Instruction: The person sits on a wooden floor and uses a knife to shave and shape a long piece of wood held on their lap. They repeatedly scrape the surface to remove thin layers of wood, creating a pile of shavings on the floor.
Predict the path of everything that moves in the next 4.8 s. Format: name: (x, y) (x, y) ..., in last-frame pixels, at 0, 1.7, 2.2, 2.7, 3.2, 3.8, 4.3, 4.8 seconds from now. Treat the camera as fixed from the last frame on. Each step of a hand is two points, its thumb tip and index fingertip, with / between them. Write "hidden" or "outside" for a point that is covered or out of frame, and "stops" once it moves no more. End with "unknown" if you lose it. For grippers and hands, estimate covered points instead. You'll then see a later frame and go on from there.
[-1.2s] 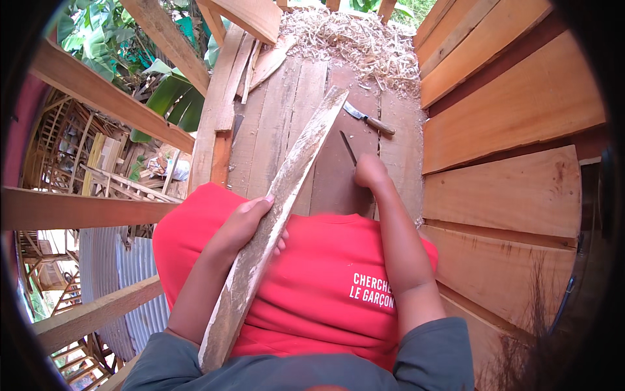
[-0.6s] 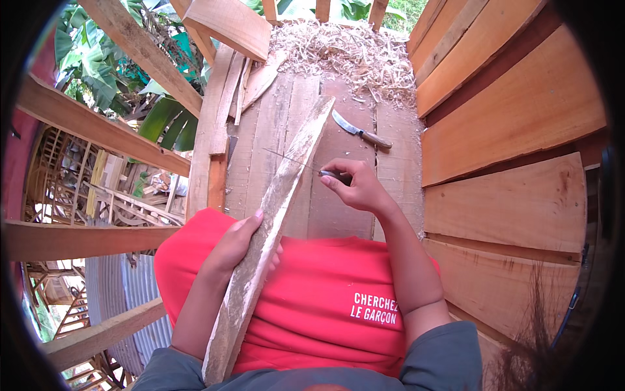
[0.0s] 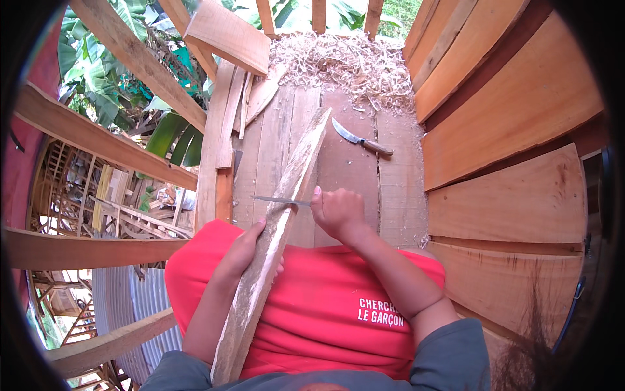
long bark-covered piece of wood: (276, 223) (288, 242) (288, 239) (288, 243) (285, 240) (291, 229) (261, 239) (269, 238)
straight-bladed knife: (301, 203) (321, 181) (318, 182) (318, 182) (316, 182) (334, 158) (334, 158) (298, 192)
right hand: (309, 195)/(320, 205) (310, 198)/(324, 211) (309, 199)/(325, 211) (312, 198)/(325, 211) (308, 197)/(325, 209) (321, 178)/(326, 192) (341, 163)/(336, 178) (314, 193)/(315, 202)

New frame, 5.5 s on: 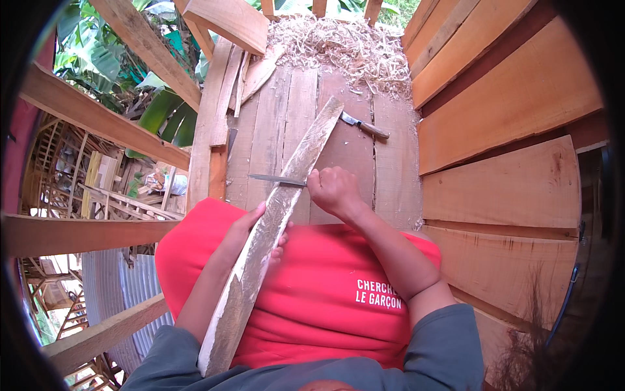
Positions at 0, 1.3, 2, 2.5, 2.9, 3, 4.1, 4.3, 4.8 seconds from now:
straight-bladed knife: (297, 183) (321, 150) (311, 166) (335, 143) (325, 154) (342, 146) (349, 133) (331, 144) (346, 132)
left hand: (264, 202)/(292, 225) (265, 199)/(290, 218) (277, 221)/(281, 239) (276, 220)/(280, 238) (276, 222)/(280, 240) (276, 220)/(282, 239) (276, 226)/(280, 242) stops
right hand: (322, 165)/(329, 181) (338, 142)/(341, 158) (334, 150)/(340, 167) (344, 143)/(349, 157) (345, 141)/(350, 156) (350, 138)/(355, 154) (354, 131)/(355, 148) (354, 131)/(356, 148) (358, 128)/(358, 146)

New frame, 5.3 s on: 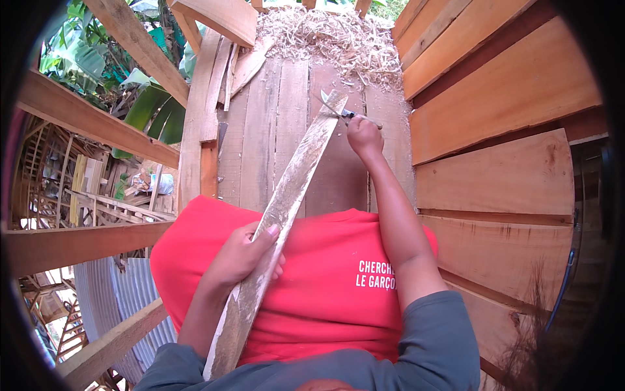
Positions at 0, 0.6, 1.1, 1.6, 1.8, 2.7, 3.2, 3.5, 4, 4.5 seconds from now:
straight-bladed knife: (340, 116) (332, 119) (318, 125) (322, 122) (321, 125) (336, 121) (332, 114) (344, 115) (332, 118) (339, 111)
left hand: (277, 226)/(281, 239) (274, 228)/(280, 244) (262, 211)/(274, 233) (269, 212)/(281, 233) (266, 213)/(278, 234) stops
right hand: (352, 118)/(352, 135) (356, 112)/(353, 128) (328, 131)/(332, 137) (326, 126)/(341, 147) (327, 126)/(341, 152) (338, 121)/(346, 145) (342, 117)/(349, 139) (343, 117)/(348, 139) (333, 121)/(350, 142) (344, 114)/(345, 135)

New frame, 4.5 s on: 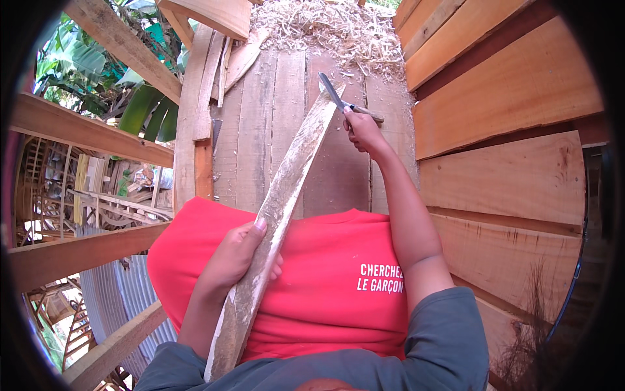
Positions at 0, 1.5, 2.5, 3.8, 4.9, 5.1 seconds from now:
straight-bladed knife: (341, 105) (333, 108) (324, 121) (328, 110) (322, 123) (321, 125)
right hand: (346, 107)/(348, 130) (332, 113)/(343, 140) (330, 124)/(341, 145) (329, 119)/(344, 143) (330, 128)/(339, 150) (327, 131)/(339, 154)

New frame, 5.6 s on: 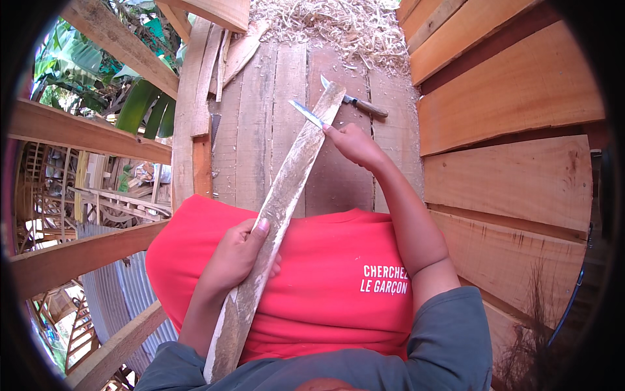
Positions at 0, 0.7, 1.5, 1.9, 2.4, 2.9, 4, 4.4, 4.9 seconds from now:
long bark-covered piece of wood: (275, 211) (271, 210) (266, 204) (258, 194) (264, 206) (263, 204) (269, 213) (265, 210) (273, 211)
straight-bladed knife: (319, 123) (302, 143) (306, 135) (298, 152) (294, 172) (293, 163) (330, 125) (315, 134) (331, 119)
left hand: (266, 220)/(276, 238) (261, 217)/(274, 235) (255, 208)/(272, 224) (232, 202)/(273, 208) (260, 212)/(271, 213) (256, 206)/(269, 216) (260, 220)/(273, 225) (259, 224)/(273, 228) (263, 225)/(276, 228)
right hand: (326, 127)/(342, 153) (317, 139)/(330, 163) (318, 141)/(323, 150) (309, 147)/(325, 171) (307, 156)/(317, 172) (305, 155)/(317, 173) (339, 120)/(345, 135) (331, 129)/(339, 142) (338, 120)/(343, 133)

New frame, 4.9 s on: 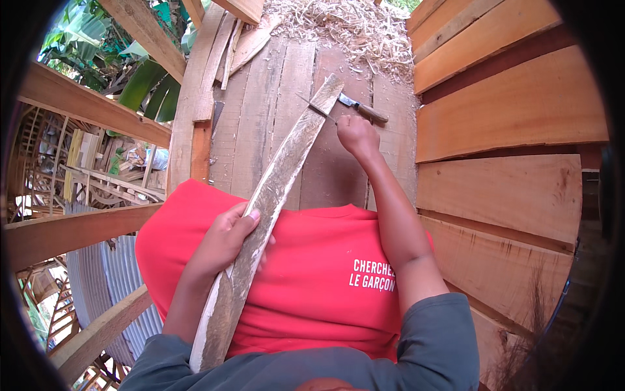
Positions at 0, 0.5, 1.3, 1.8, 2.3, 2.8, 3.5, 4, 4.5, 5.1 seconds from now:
straight-bladed knife: (329, 118) (319, 121) (331, 108) (330, 112) (331, 109) (329, 111) (322, 114) (319, 115) (324, 114) (310, 119)
right hand: (336, 119)/(339, 133) (338, 114)/(340, 128) (335, 115)/(341, 132) (337, 114)/(343, 138) (332, 114)/(339, 140) (328, 119)/(335, 144) (322, 123)/(328, 148) (321, 121)/(324, 148) stops

